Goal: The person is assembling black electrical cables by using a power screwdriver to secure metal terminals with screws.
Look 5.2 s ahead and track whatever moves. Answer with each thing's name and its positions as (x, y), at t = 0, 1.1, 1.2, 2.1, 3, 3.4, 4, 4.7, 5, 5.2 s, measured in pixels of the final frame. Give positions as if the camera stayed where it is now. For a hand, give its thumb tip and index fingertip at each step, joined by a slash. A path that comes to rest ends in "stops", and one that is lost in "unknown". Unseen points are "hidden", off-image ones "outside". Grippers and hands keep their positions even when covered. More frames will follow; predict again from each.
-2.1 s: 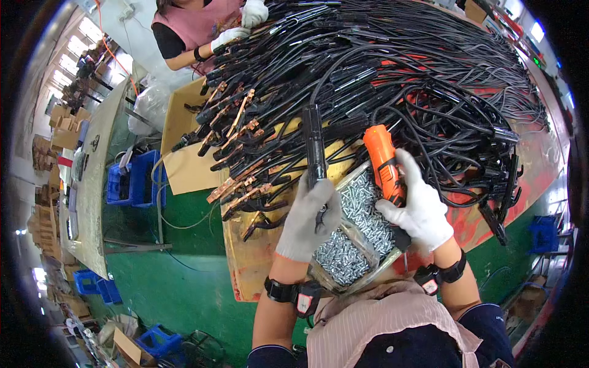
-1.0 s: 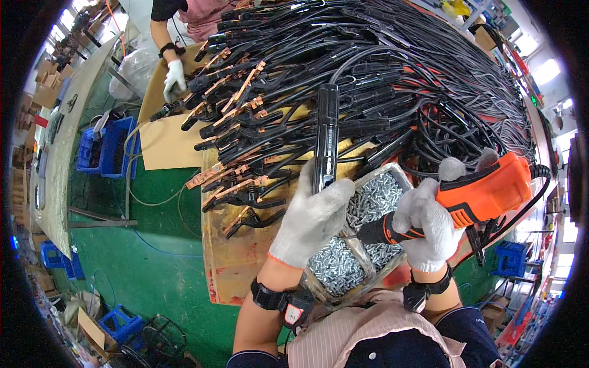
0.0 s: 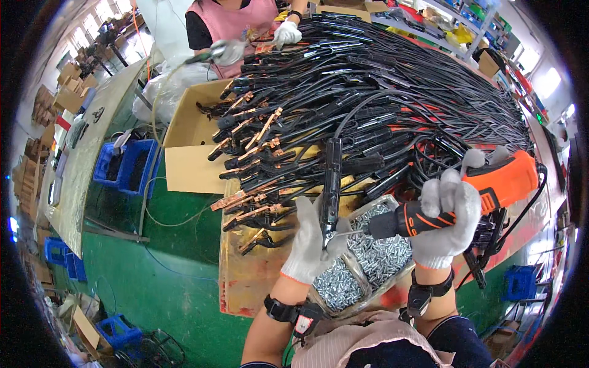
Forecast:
orange power screwdriver: (460, 198) (457, 219) (455, 225) (457, 223) (458, 204) (479, 193) (449, 173) (464, 185) (451, 188) (445, 178)
left hand: (300, 196)/(336, 199) (302, 193)/(340, 199) (309, 192)/(345, 198) (321, 200)/(338, 198) (345, 222)/(337, 200) (343, 218)/(342, 197) (356, 224)/(342, 199) (358, 223)/(341, 200) (359, 220)/(342, 200) (360, 228)/(345, 204)
right hand: (465, 190)/(462, 185) (433, 216)/(464, 156) (430, 193)/(431, 205) (394, 222)/(421, 179) (429, 201)/(442, 178) (469, 188)/(466, 184) (452, 154)/(455, 137) (443, 178)/(464, 140) (396, 189)/(422, 136) (393, 181)/(419, 135)

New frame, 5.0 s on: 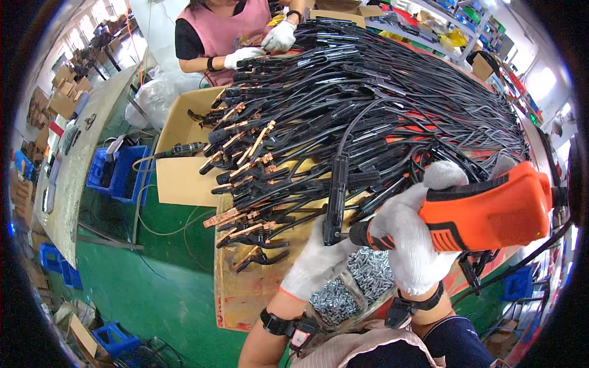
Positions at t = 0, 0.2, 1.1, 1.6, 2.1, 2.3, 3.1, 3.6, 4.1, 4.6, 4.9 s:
orange power screwdriver: (451, 219) (443, 207) (536, 252) (520, 303) (516, 249) (416, 237) (407, 263) stops
black cable with electrode holder: (337, 201) (337, 202) (330, 209) (509, 221) hidden hidden hidden hidden hidden hidden hidden
black cable with electrode holder: hidden hidden hidden hidden hidden hidden hidden (315, 187) (347, 243) (385, 252) (379, 251)
left hand: (354, 238)/(337, 215) (355, 245)/(340, 219) (344, 242)/(339, 219) (502, 272)/(500, 219) (434, 258)/(438, 224) (301, 255)/(289, 234) (220, 224)/(214, 212) (209, 251)/(214, 241) (280, 301)/(273, 263) (355, 262)/(363, 257) (305, 279)/(310, 259)
right hand: (394, 216)/(424, 163) (391, 208)/(420, 158) (514, 239)/(515, 225) (529, 303)/(539, 301) (509, 250)/(513, 228) (407, 236)/(424, 198) (393, 183)/(391, 156) (352, 178)/(340, 156) (404, 219)/(391, 208) (443, 231)/(441, 215) (430, 239)/(422, 219)

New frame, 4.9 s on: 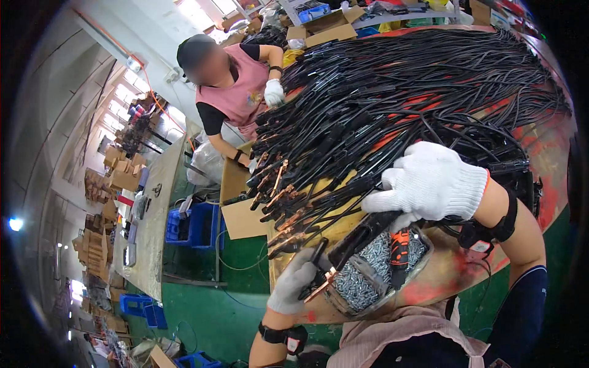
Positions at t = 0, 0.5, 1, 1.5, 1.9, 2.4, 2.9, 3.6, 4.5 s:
orange power screwdriver: (399, 248) (399, 248) (399, 248) (399, 248) (399, 248) (395, 233) (431, 219) (526, 258) (519, 298)
black cable with electrode holder: (361, 237) (339, 259) (394, 223) (387, 224) (377, 206) (327, 204) (332, 200) (322, 213) (331, 201)
left hand: (313, 266)/(321, 253) (321, 280)/(312, 262) (369, 248)/(377, 236) (372, 221)/(363, 194) (368, 230)/(365, 205) (340, 227)/(338, 214) (347, 224)/(346, 207) (337, 231)/(334, 218) (345, 226)/(346, 213)
right hand: (399, 219)/(379, 203) (368, 256)/(368, 234) (388, 184)/(384, 159) (395, 153)/(396, 161) (377, 145)/(380, 137) (396, 233)/(403, 198) (423, 222)/(430, 183) (495, 250)/(548, 210) (504, 309)/(537, 246)

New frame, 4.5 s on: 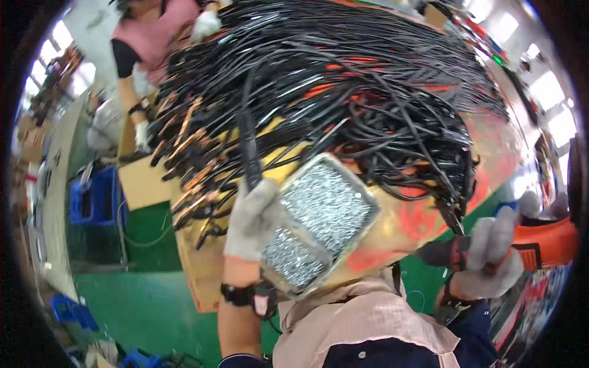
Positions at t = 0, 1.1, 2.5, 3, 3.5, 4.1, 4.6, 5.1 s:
orange power screwdriver: (506, 248) (393, 196) (371, 166) (371, 167) (434, 148) (421, 167) (446, 155) (421, 162)
black cable with electrode holder: (249, 152) (241, 151) (262, 161) (258, 161) (252, 160) (251, 160) (255, 160) (256, 159)
left hand: (270, 182)/(268, 168) (264, 173)/(258, 171) (243, 178)/(268, 171) (231, 181)/(274, 175) (269, 184)/(271, 179) (280, 192)/(267, 183) (289, 190)/(275, 183) (292, 190)/(275, 179)
right hand: (509, 256)/(526, 196) (357, 217)/(373, 172) (319, 170)/(347, 87) (289, 184)/(323, 147) (407, 143)/(419, 104) (398, 162)/(413, 134) (438, 142)/(444, 113) (391, 161)/(405, 131)

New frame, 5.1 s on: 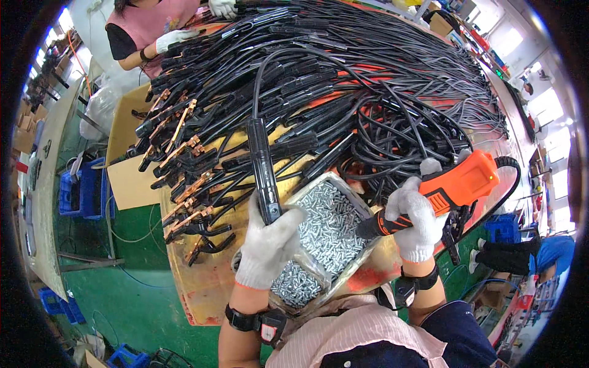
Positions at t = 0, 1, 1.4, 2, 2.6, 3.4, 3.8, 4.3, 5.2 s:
orange power screwdriver: (437, 196) (406, 136) (407, 137) (400, 158) (401, 175) (377, 156) (537, 231) (520, 267) (354, 209)
black cable with electrode holder: (263, 173) (265, 173) (265, 172) (268, 172) (273, 171) (264, 174) (282, 155) (482, 169) hidden
left hand: (300, 211)/(282, 196) (296, 211)/(286, 193) (296, 210)/(290, 195) (299, 211)/(280, 188) (304, 209)/(279, 186) (294, 220)/(282, 187) (314, 213)/(303, 176) (472, 208)/(465, 170) (213, 240)/(207, 227)
right hand: (410, 194)/(425, 161) (412, 119)/(404, 86) (400, 121)/(406, 80) (367, 152)/(397, 81) (344, 163)/(369, 82) (286, 176)/(296, 137) (530, 228)/(531, 208) (530, 266)/(538, 259) (344, 204)/(375, 162)

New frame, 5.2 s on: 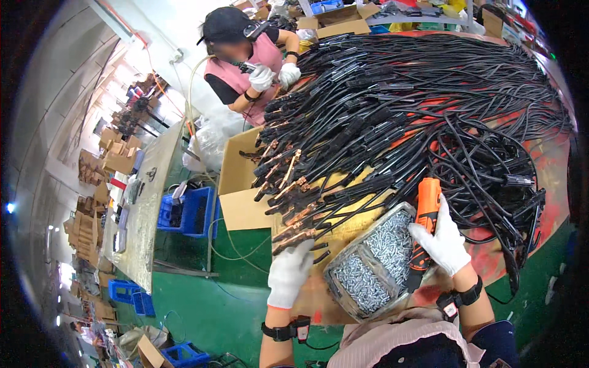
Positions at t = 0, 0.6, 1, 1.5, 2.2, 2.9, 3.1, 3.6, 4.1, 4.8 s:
black cable with electrode holder: hidden hidden hidden hidden (377, 184) (394, 182) (370, 206) (368, 202) (357, 239) (380, 219)
left hand: (311, 254)/(308, 244) (334, 251)/(328, 241) (315, 244)/(312, 233) (287, 207)/(284, 190) (279, 194)/(279, 177) (313, 223)/(306, 214) (322, 250)/(318, 239) (309, 229)/(307, 220) (329, 249)/(324, 232) (336, 238)/(382, 244)
right hand: (415, 227)/(442, 191) (386, 186)/(375, 173) (375, 140)/(365, 133) (406, 157)/(397, 147) (396, 184)/(380, 172) (405, 186)/(392, 167) (391, 210)/(373, 190) (387, 207)/(374, 185) (378, 236)/(359, 216) (402, 242)/(401, 208)

